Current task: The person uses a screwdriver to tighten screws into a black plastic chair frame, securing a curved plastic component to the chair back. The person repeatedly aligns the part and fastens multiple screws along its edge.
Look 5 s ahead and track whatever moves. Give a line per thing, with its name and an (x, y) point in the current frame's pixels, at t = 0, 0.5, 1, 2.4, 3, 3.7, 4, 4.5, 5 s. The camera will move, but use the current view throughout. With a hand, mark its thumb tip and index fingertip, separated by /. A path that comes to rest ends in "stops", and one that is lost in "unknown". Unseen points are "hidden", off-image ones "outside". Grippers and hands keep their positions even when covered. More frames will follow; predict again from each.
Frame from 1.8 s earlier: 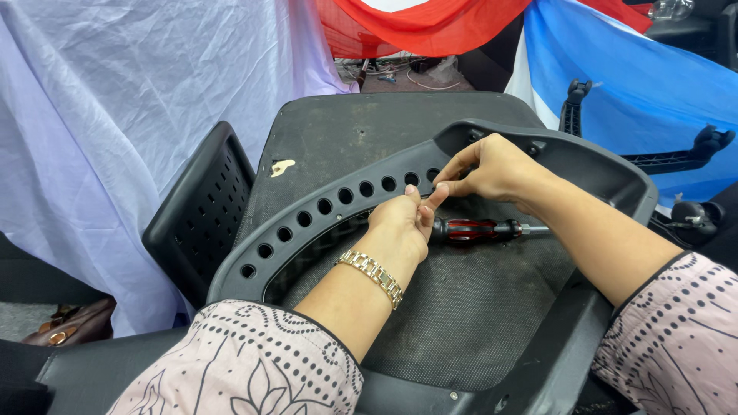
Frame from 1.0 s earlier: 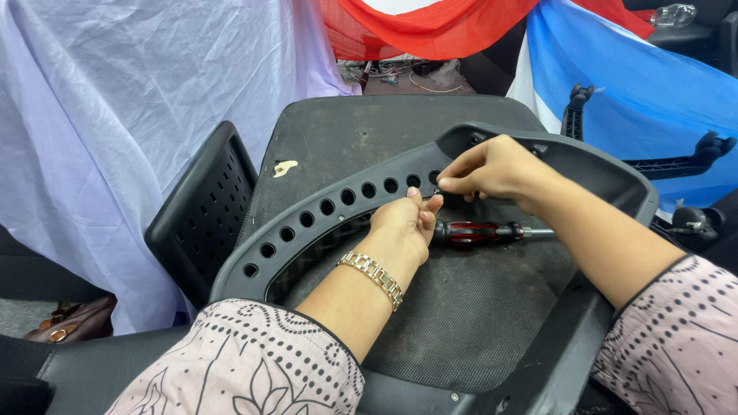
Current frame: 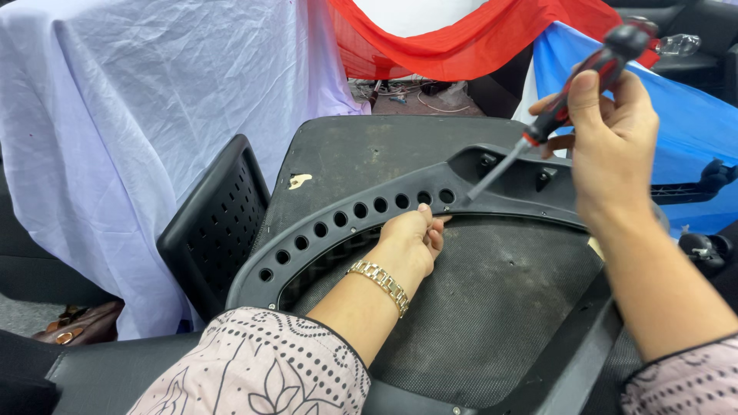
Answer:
red and black screwdriver: (553, 115) (537, 130) (533, 129) (538, 129) (527, 129) (517, 120) (526, 122) stops
right hand: (579, 78)/(572, 83) (548, 101)/(561, 96) (530, 107)/(556, 94) (538, 110)/(568, 94) (530, 128)/(538, 97) (513, 130)/(536, 92) (522, 128)/(548, 79) (520, 129)/(560, 97) (529, 118)/(555, 95)

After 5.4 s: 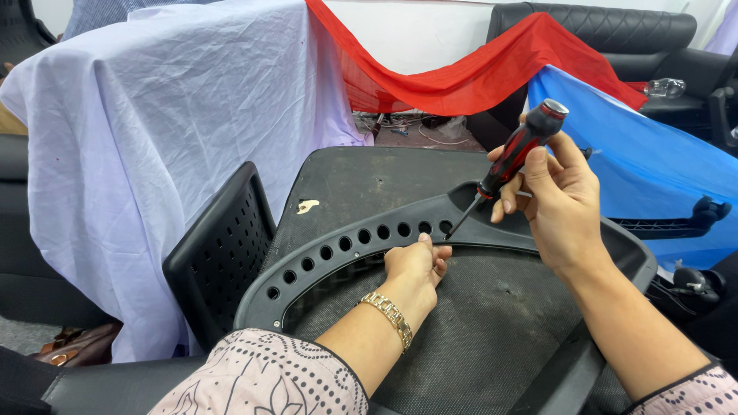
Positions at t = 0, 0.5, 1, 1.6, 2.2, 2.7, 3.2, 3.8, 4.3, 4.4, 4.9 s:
right hand: (536, 148)/(524, 122) (518, 144)/(513, 116) (513, 141)/(532, 134) (496, 157)/(531, 137) (503, 160)/(544, 143) (499, 168)/(512, 138) (496, 176)/(504, 137) (493, 178)/(504, 142) (489, 173)/(511, 154) stops

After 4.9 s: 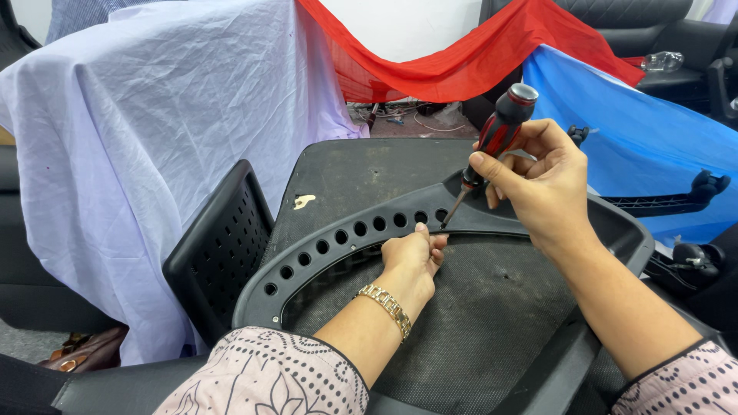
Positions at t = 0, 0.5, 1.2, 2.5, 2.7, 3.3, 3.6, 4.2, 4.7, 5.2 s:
right hand: (478, 156)/(500, 134) (484, 153)/(484, 120) (483, 160)/(482, 131) (479, 158)/(483, 120) (477, 160)/(481, 131) (481, 156)/(492, 116) (480, 154)/(488, 114) (485, 151)/(478, 125) (465, 154)/(500, 141) (472, 158)/(472, 130)

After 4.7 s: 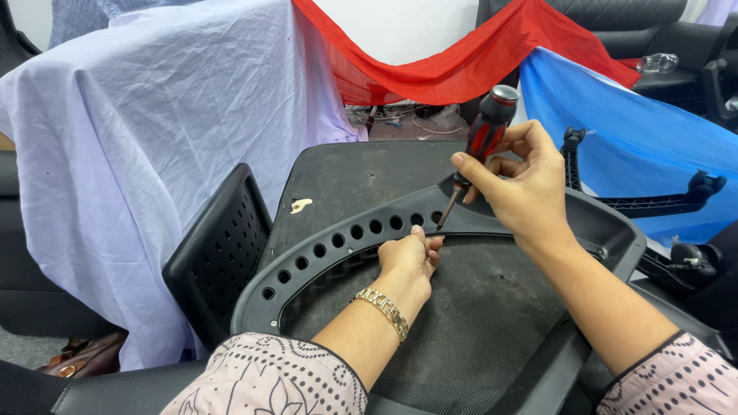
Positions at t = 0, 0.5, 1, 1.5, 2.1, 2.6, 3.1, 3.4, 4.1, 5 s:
right hand: (460, 157)/(493, 144) (466, 161)/(466, 133) (462, 167)/(477, 132) (458, 168)/(463, 148) (477, 158)/(477, 119) (463, 157)/(484, 139) (474, 157)/(477, 118) (471, 154)/(472, 132) (465, 161)/(481, 132) (453, 146)/(480, 142)

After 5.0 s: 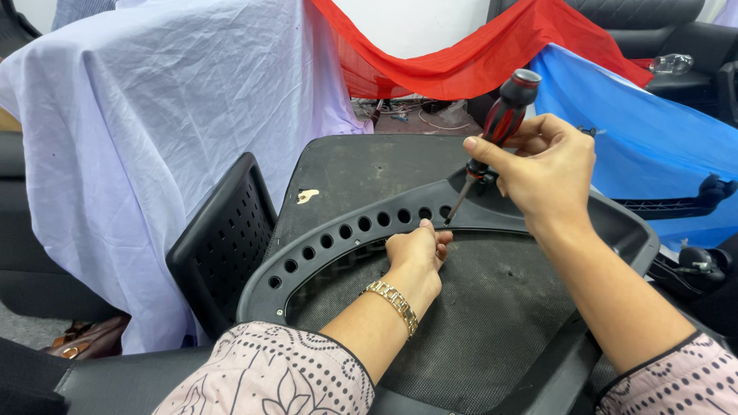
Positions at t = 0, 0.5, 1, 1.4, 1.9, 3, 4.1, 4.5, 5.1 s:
red and black screwdriver: (494, 131) (554, 130) (530, 154) (507, 144) (510, 164) (531, 161) (569, 195) (561, 198) (543, 201)
black plastic chair frame with holes: (393, 207) (394, 207) (393, 205) (397, 197) (400, 195) (400, 195) (402, 199) (407, 198) (408, 198)
left hand: (425, 220)/(437, 232) (447, 229)/(455, 232) (349, 269)/(354, 213) (351, 244)/(355, 208) (386, 245)/(389, 237) (484, 137)/(490, 147) (520, 232)/(521, 232) (527, 226)/(533, 225) (524, 229)/(530, 221)
right hand: (471, 141)/(499, 137) (546, 106)/(554, 114) (491, 152)/(507, 134) (471, 159)/(484, 145) (478, 175)/(490, 158) (484, 157)/(507, 145) (557, 234)/(559, 209) (542, 236)/(553, 189) (540, 227)/(545, 183)

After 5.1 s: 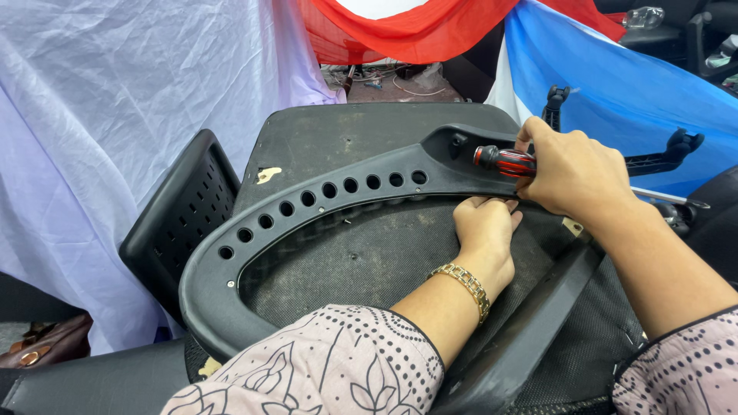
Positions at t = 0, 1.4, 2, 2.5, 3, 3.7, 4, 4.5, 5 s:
red and black screwdriver: (525, 165) (625, 94) (617, 105) (589, 102) (603, 104) (595, 105) (594, 106) (587, 106) (588, 104)
black plastic chair frame with holes: (384, 168) (374, 171) (369, 171) stops
left hand: (505, 195)/(511, 186) (479, 168)/(486, 192) (477, 195)/(483, 195) (480, 199)/(489, 197) (494, 196)/(486, 188) (490, 205)/(497, 182) (490, 207)/(496, 188) stops
right hand: (521, 192)/(527, 146) (616, 49)/(600, 67) (635, 75)/(641, 76) (593, 72)/(603, 85) (620, 77)/(623, 71) (610, 76)/(615, 80) (606, 77)/(613, 82) (588, 74)/(597, 85) (588, 71)/(599, 83)

